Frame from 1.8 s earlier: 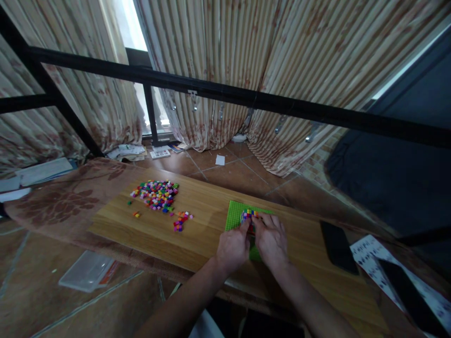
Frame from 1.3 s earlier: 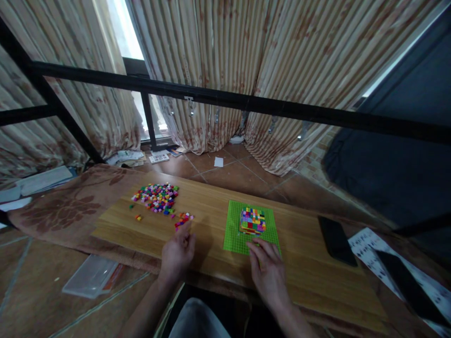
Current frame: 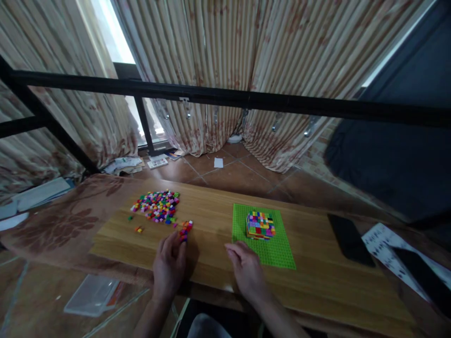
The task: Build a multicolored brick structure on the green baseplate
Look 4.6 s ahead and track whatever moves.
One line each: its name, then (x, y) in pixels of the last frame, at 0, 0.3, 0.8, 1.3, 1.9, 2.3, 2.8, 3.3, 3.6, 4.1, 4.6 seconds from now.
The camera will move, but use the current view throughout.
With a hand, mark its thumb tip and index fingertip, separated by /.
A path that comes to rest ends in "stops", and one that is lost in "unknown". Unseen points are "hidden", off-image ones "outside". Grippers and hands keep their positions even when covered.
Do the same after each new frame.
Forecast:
small pink brick: (226, 246) (274, 236) (268, 227) (271, 228) hidden hidden hidden hidden hidden hidden hidden
small purple brick: hidden hidden hidden hidden hidden (181, 241) (181, 241) (181, 241) (195, 243) (224, 246) (262, 251)
left hand: (184, 242)/(180, 233) (239, 255)/(240, 240) (271, 253)/(269, 230) (270, 255)/(267, 229) (270, 258)/(268, 229) (268, 255)/(264, 229) (194, 265)/(192, 245) (178, 259)/(177, 244) (182, 259)/(181, 242) (203, 260)/(205, 253) (261, 248)/(262, 256)
right hand: (230, 249)/(222, 248) (278, 240)/(273, 237) (273, 229)/(266, 233) (279, 236)/(270, 229) (278, 238)/(271, 235) (283, 238)/(273, 229) (218, 250)/(212, 246) (189, 242)/(190, 244) (191, 241)/(192, 241) (210, 251)/(206, 253) (266, 255)/(263, 237)

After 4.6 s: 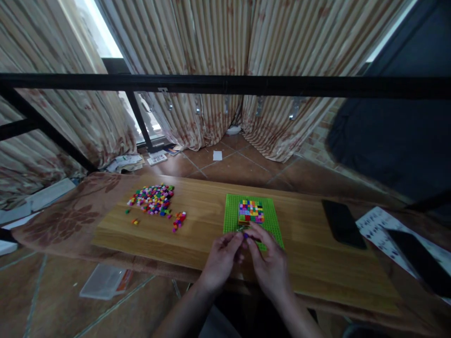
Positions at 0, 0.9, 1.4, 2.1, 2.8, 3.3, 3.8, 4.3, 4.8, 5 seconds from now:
small purple brick: (246, 237) (260, 220) (258, 217) (260, 217) hidden hidden hidden hidden hidden hidden
small pale pink brick: (185, 213) (185, 213) (185, 213) (185, 213) (185, 213) (185, 213) (185, 213) (209, 219) (240, 226) (256, 229)
left hand: (245, 234)/(248, 242) (255, 231)/(257, 227) (260, 236)/(260, 220) (262, 237)/(261, 219) (229, 239)/(230, 228) (176, 238)/(174, 228) (178, 235)/(174, 224) (182, 222)/(179, 218) (176, 216)/(173, 212) (176, 217)/(172, 211)
right hand: (251, 240)/(249, 224) (266, 226)/(262, 224) (263, 223)/(258, 219) (265, 225)/(261, 220) (257, 248)/(251, 239) (216, 254)/(210, 253) (192, 221)/(186, 215) (192, 218)/(190, 223) (234, 241)/(229, 237) (259, 232)/(253, 226)

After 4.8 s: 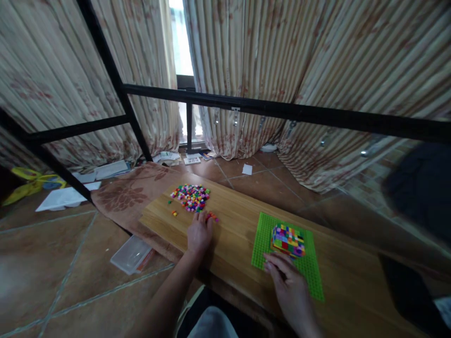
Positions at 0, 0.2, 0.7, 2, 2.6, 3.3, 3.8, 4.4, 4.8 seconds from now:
small pale pink brick: (279, 249) (297, 259) (299, 242) hidden hidden hidden hidden hidden hidden
left hand: (210, 217)/(208, 212) (211, 219)/(208, 211) (274, 257)/(277, 244) (286, 266)/(288, 240) (286, 265)/(288, 239) (219, 225)/(218, 216) (215, 218)/(216, 215) (227, 218)/(227, 216) (261, 243)/(259, 241)
right hand: (269, 263)/(262, 256) (301, 263)/(292, 254) (303, 242)/(295, 234) (301, 254)/(292, 243) (299, 250)/(290, 243) (297, 295)/(287, 281) (274, 295)/(261, 284) (277, 288)/(265, 280) (284, 278)/(274, 268)

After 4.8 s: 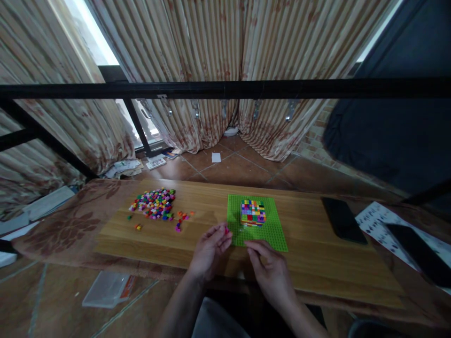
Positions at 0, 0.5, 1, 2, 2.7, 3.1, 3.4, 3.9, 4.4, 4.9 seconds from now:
small magenta brick: (227, 230) (248, 234) (252, 240) (260, 218) (258, 215) hidden hidden hidden hidden hidden
small red brick: hidden hidden hidden hidden hidden hidden (253, 240) (256, 232) (258, 217) (258, 217)
left hand: (225, 227)/(226, 225) (249, 233)/(246, 227) (255, 247)/(254, 226) (262, 234)/(262, 215) (262, 235)/(259, 214) (254, 231)/(255, 229) (245, 223)/(257, 227) (249, 226)/(260, 228) (264, 233)/(259, 218) (266, 235)/(261, 219)
right hand: (250, 250)/(241, 245) (255, 239)/(248, 231) (258, 246)/(249, 243) (266, 220)/(261, 216) (263, 224)/(257, 218) (269, 234)/(263, 225) (260, 246)/(253, 238) (261, 236)/(256, 232) (261, 219)/(259, 216) (263, 223)/(258, 219)

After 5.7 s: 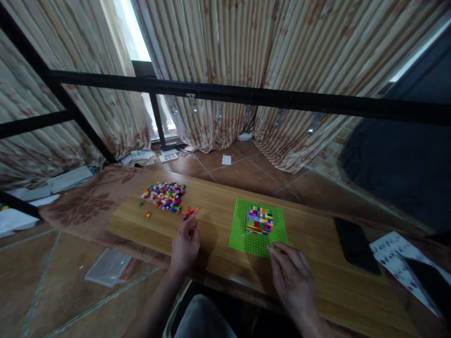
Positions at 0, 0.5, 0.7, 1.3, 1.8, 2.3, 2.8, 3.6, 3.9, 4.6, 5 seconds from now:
small magenta brick: hidden hidden hidden hidden (253, 246) (262, 241) (259, 232) (259, 218) (258, 217) hidden hidden
left hand: (198, 228)/(196, 218) (187, 226)/(187, 224) (186, 224)/(187, 222) (236, 248)/(233, 250) (254, 248)/(251, 246) (264, 240)/(261, 246) (261, 232)/(260, 239) (260, 226)/(265, 217) (260, 227)/(263, 216) (242, 223)/(253, 230) (243, 221)/(259, 230)
right hand: (276, 258)/(268, 248) (252, 269)/(245, 261) (251, 270)/(244, 262) (242, 264)/(236, 256) (257, 250)/(252, 244) (264, 246)/(259, 235) (264, 235)/(260, 234) (265, 218)/(260, 216) (264, 222)/(259, 218) (262, 240)/(255, 235) (254, 245)/(249, 241)

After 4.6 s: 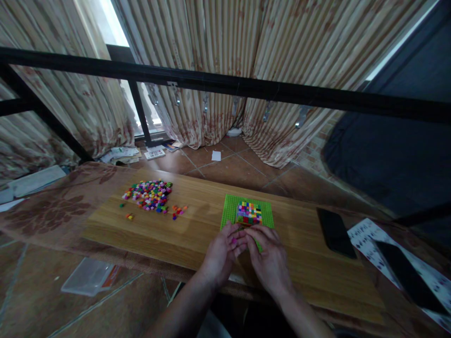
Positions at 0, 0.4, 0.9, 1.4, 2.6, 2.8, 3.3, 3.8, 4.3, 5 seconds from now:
small magenta brick: (234, 243) (238, 244) (243, 237) (246, 213) (247, 213) hidden hidden hidden hidden hidden
small orange brick: hidden hidden hidden (176, 207) (176, 207) (176, 207) (176, 207) hidden hidden (217, 230)
left hand: (230, 219)/(241, 226) (231, 217)/(247, 225) (246, 233)/(244, 235) (242, 223)/(244, 216) (248, 232)/(247, 214) (246, 233)/(245, 217) (175, 223)/(170, 214) (189, 210)/(180, 206) (190, 207)/(188, 208) (218, 228)/(218, 235)
right hand: (251, 235)/(244, 230) (242, 241)/(237, 237) (246, 240)/(241, 236) (252, 217)/(249, 214) (253, 223)/(248, 213) (253, 223)/(247, 215) (252, 242)/(248, 233) (244, 252)/(240, 244) (238, 254)/(233, 247) (235, 243)/(229, 235)

